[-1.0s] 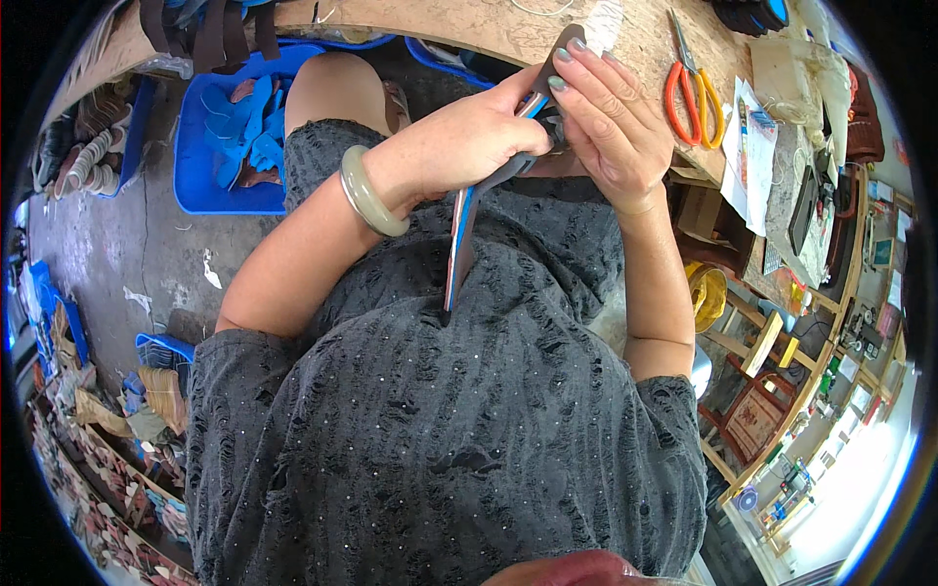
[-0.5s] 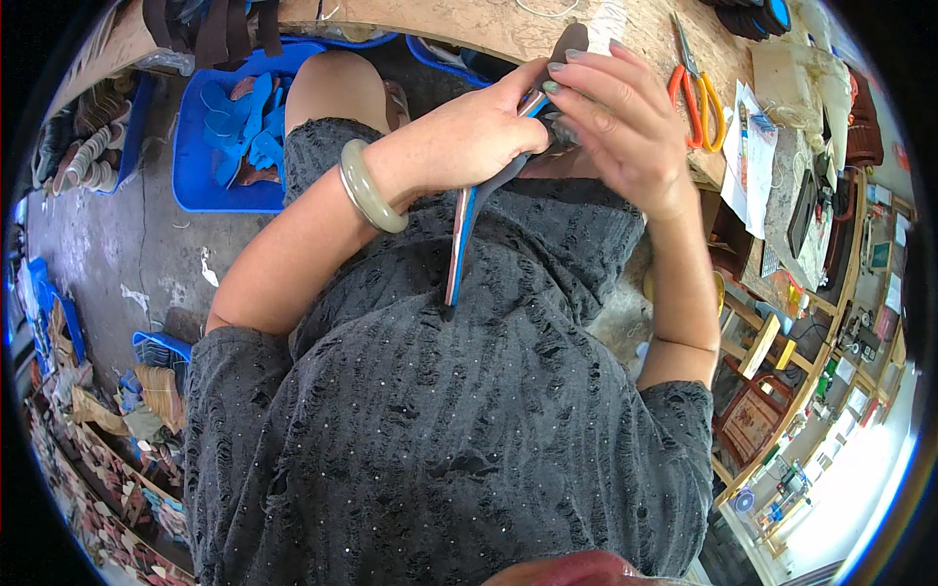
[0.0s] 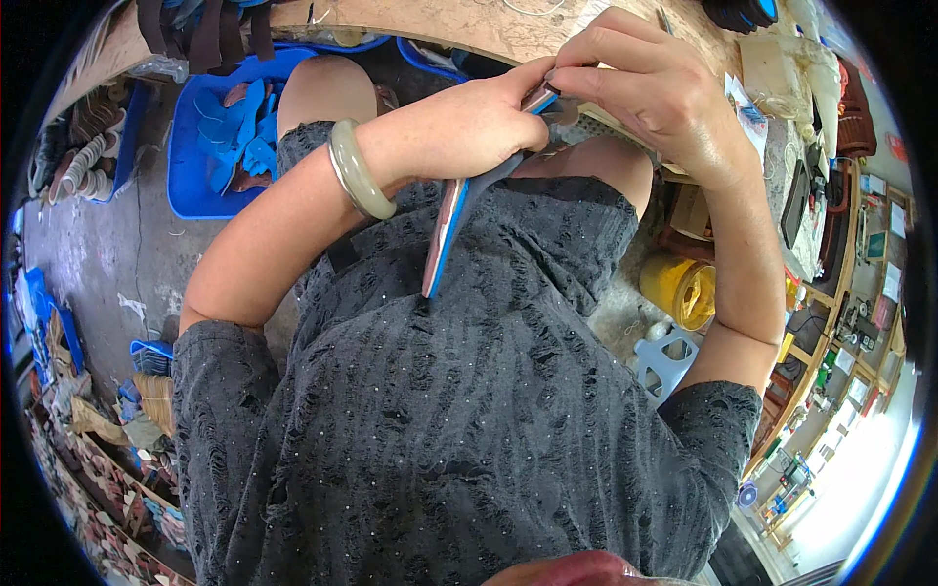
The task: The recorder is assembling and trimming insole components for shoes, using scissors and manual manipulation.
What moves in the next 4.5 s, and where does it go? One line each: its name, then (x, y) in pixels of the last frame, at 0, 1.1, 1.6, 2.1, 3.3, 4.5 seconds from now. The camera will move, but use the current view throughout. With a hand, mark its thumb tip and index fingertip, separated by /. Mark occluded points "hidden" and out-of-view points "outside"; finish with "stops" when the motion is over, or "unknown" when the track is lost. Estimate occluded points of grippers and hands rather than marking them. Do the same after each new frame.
brown insole with blue heel pad: (463, 188) (453, 188) (457, 183) (458, 188) (530, 78) (519, 151)
left hand: (548, 136)/(561, 83) (537, 154)/(544, 117) (540, 150)/(557, 105) (541, 156)/(559, 117) (517, 92)/outside (553, 72)/(577, 94)
right hand: (590, 88)/(567, 64) (565, 98)/(565, 96) (588, 97)/(563, 77) (586, 105)/(577, 82) (577, 64)/(566, 57) (576, 29)/(544, 37)

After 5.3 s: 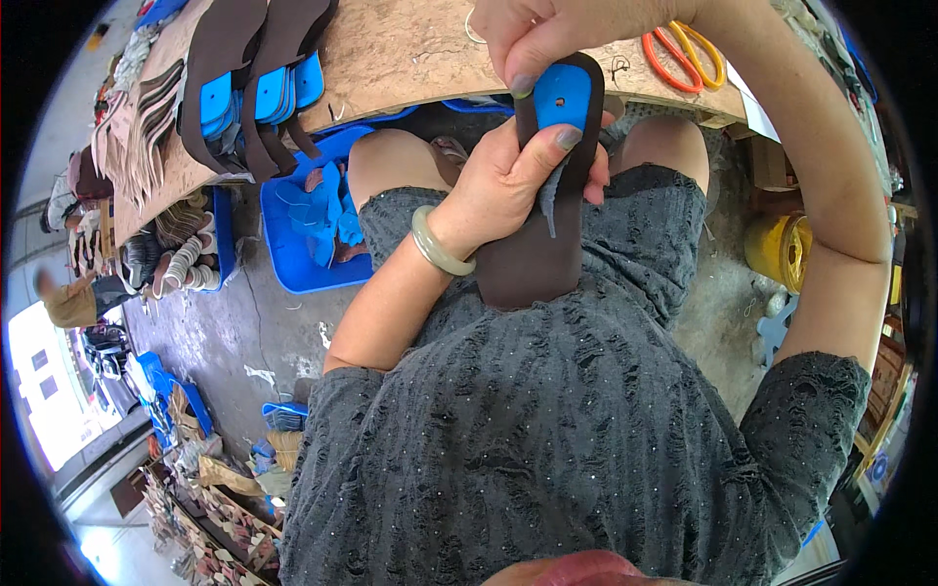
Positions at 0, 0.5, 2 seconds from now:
brown insole with blue heel pad: (551, 190) (554, 192) (533, 169)
left hand: (573, 123)/(601, 122) (582, 124)/(607, 134) (460, 153)/(483, 121)
right hand: (527, 82)/(535, 74) (550, 121)/(513, 102) (529, 114)/(507, 102)

